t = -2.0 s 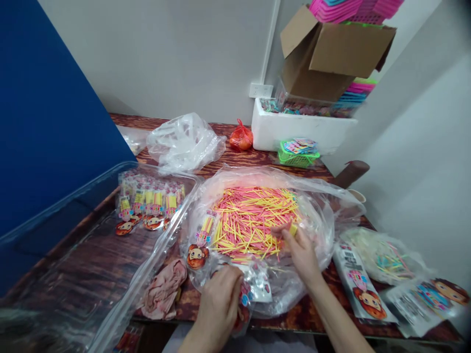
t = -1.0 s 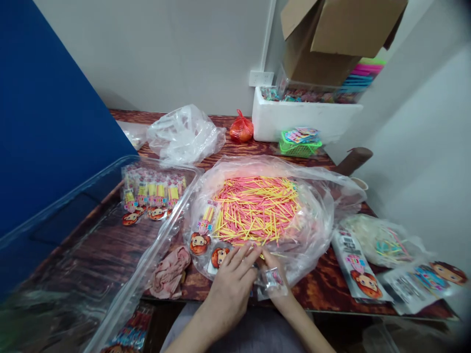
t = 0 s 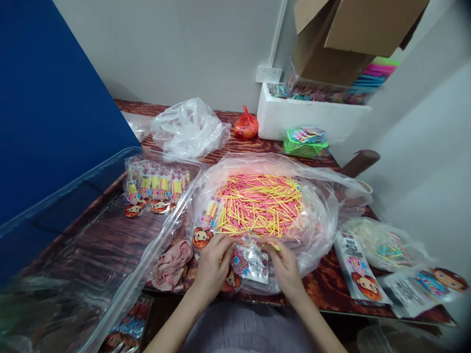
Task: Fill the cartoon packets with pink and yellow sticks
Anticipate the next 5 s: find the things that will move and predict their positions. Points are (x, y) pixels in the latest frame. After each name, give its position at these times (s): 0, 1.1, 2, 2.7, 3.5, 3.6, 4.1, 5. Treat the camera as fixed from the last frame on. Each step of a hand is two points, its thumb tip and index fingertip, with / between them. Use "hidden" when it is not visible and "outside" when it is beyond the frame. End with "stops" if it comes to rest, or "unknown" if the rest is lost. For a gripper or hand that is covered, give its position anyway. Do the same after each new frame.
cartoon packet: (237, 265) (208, 228) (208, 217) (208, 234) stops
cartoon packet: (255, 269) (255, 269) (255, 269) (255, 269) (251, 267) (252, 268) (237, 262) (226, 264)
bunch of pink and yellow sticks: (271, 245) (212, 211) stops
bunch of pink and yellow sticks: hidden hidden (274, 189) (255, 247) (261, 255) (263, 257) (263, 261) (262, 264)
left hand: (233, 244)/(241, 245) (215, 227)/(220, 225) (221, 234)/(221, 222) (253, 257)/(255, 231) (249, 255)/(248, 251) (247, 251)/(246, 253) (239, 239)/(241, 244) (227, 240)/(227, 241)
right hand: (268, 243)/(261, 242) (258, 205)/(252, 199) (272, 187)/(276, 191) (253, 253)/(247, 250) (259, 254)/(250, 255) (260, 256)/(250, 256) (261, 261)/(249, 259) (259, 263)/(247, 260)

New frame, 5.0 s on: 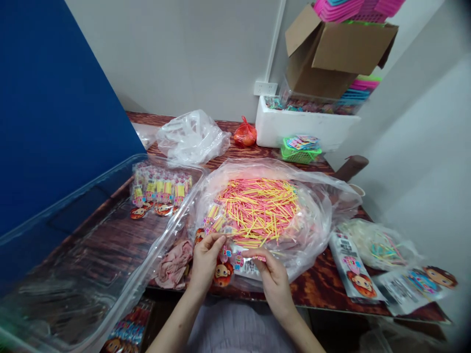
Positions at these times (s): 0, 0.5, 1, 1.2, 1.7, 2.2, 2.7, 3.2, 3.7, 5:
cartoon packet: (226, 260) (235, 257) (215, 232) (218, 237) (235, 253) (241, 253) (246, 264) (247, 258) (245, 258) (212, 227)
bunch of pink and yellow sticks: (259, 258) (264, 256) (263, 255) (262, 256) (264, 256) (266, 254) (280, 224) (258, 241) (248, 247) (216, 220)
left hand: (227, 237)/(227, 239) (229, 238)/(231, 236) (220, 219)/(221, 219) (219, 225)/(222, 223) (234, 239)/(238, 239) (239, 240)/(244, 238) (252, 251)/(257, 253) (251, 247)/(256, 248) (253, 258)/(252, 257) (225, 228)/(226, 229)
right hand: (256, 258)/(245, 255) (259, 257)/(249, 255) (259, 257)/(250, 255) (258, 257)/(250, 254) (261, 258)/(253, 256) (262, 257)/(253, 254) (281, 221)/(279, 220) (268, 232)/(264, 222) (269, 226)/(265, 226) (266, 232)/(258, 231)

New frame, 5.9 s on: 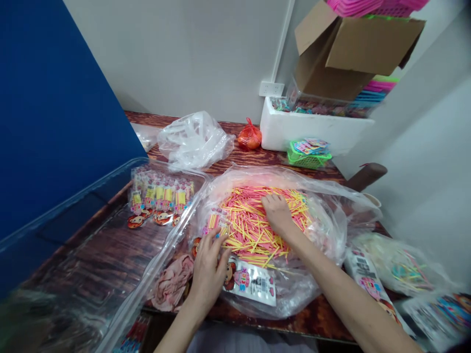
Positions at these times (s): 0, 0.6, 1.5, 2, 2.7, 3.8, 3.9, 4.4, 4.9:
cartoon packet: (247, 280) (247, 280) (256, 287) (259, 284) (258, 283) (246, 279) stops
bunch of pink and yellow sticks: hidden (274, 220) (266, 273) (275, 263) (285, 239) (277, 269) (278, 269) (281, 265) (280, 239)
left hand: (227, 248)/(230, 239) (241, 251)/(246, 243) (252, 269)/(256, 274) (257, 284)/(261, 267) (252, 268)/(254, 271) (242, 257)/(248, 261) (243, 259)/(249, 262) (244, 262)/(249, 267) (243, 263)/(248, 267)
right hand: (265, 206)/(262, 207) (275, 218)/(274, 227) (264, 272)/(260, 276) (272, 263)/(268, 266) (284, 241)/(280, 241) (273, 268)/(266, 271) (273, 269)/(266, 272) (279, 263)/(271, 264) (285, 242)/(278, 240)

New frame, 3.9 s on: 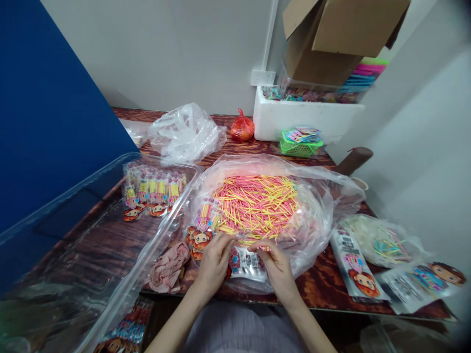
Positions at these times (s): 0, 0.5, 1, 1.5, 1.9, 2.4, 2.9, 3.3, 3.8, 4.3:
cartoon packet: (235, 259) (235, 259) (234, 261) (232, 260) (229, 261) (232, 263) (229, 259) (222, 258) (205, 215) (202, 231)
bunch of pink and yellow sticks: (263, 248) (267, 245) (269, 223) (265, 219) (278, 219) (255, 220) (234, 246) (225, 247) (206, 207) (207, 214)
left hand: (232, 242)/(239, 245) (233, 244)/(238, 249) (232, 246)/(238, 249) (230, 246)/(236, 250) (228, 245)/(233, 249) (233, 247)/(238, 253) (230, 247)/(235, 243) (219, 244)/(221, 236) (204, 213)/(199, 203) (221, 241)/(221, 224)
right hand: (260, 248)/(253, 252) (265, 243)/(258, 245) (274, 226)/(268, 224) (272, 226)/(265, 224) (271, 217)/(273, 221) (256, 213)/(250, 218) (245, 229)/(242, 214) (242, 237)/(237, 226) (249, 244)/(247, 245) (248, 242)/(246, 240)

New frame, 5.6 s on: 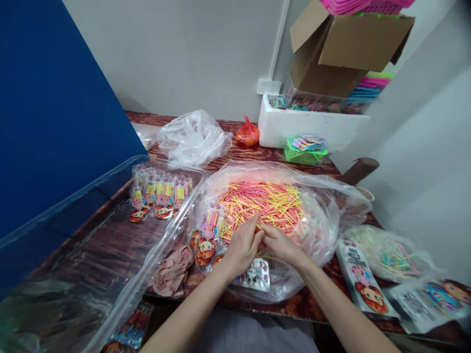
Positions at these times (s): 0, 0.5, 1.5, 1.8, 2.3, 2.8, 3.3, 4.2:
cartoon packet: (249, 274) (249, 275) (252, 272) (247, 267) (245, 258) (242, 254) (227, 250) (237, 262)
bunch of pink and yellow sticks: (260, 228) (263, 263) (274, 262) (281, 262) (295, 217) (258, 230) (232, 234) (243, 250)
left hand: (260, 232)/(261, 213) (246, 266)/(253, 265) (250, 251)/(252, 253) (252, 240)/(253, 244) (257, 235)/(259, 238) (252, 233)/(256, 236) (230, 225)/(232, 223) (241, 245)/(245, 246)
right hand: (256, 234)/(258, 239) (259, 265)/(252, 270) (266, 261)/(257, 260) (273, 261)/(265, 260) (294, 211)/(292, 210) (266, 220)/(260, 216) (256, 231)/(252, 233) (252, 232)/(252, 236)

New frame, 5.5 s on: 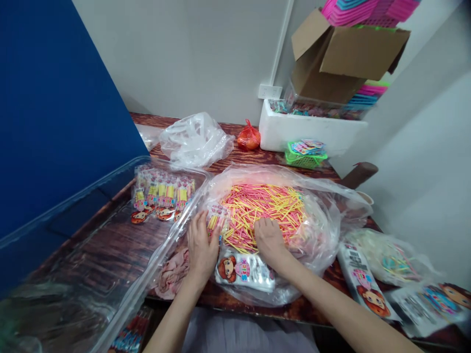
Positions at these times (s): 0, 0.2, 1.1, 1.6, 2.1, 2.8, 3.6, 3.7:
cartoon packet: (213, 227) (213, 228) (212, 239) stops
cartoon packet: (245, 271) (245, 271) (245, 271) (254, 271) (259, 279) (255, 276) (249, 259) (248, 258)
bunch of pink and yellow sticks: hidden (271, 219) (257, 235) (262, 261) (272, 266) (276, 265) stops
left hand: (216, 226)/(209, 211) (216, 228)/(210, 212) (253, 232)/(253, 218) (248, 254)/(252, 257) (259, 266)/(258, 259) (253, 253)/(256, 255) (240, 240)/(248, 237) (239, 238)/(246, 236)
right hand: (263, 232)/(258, 230) (271, 221)/(268, 224) (261, 241)/(262, 250) (257, 261)/(253, 265) (265, 264)/(257, 269) (269, 264)/(259, 266) stops

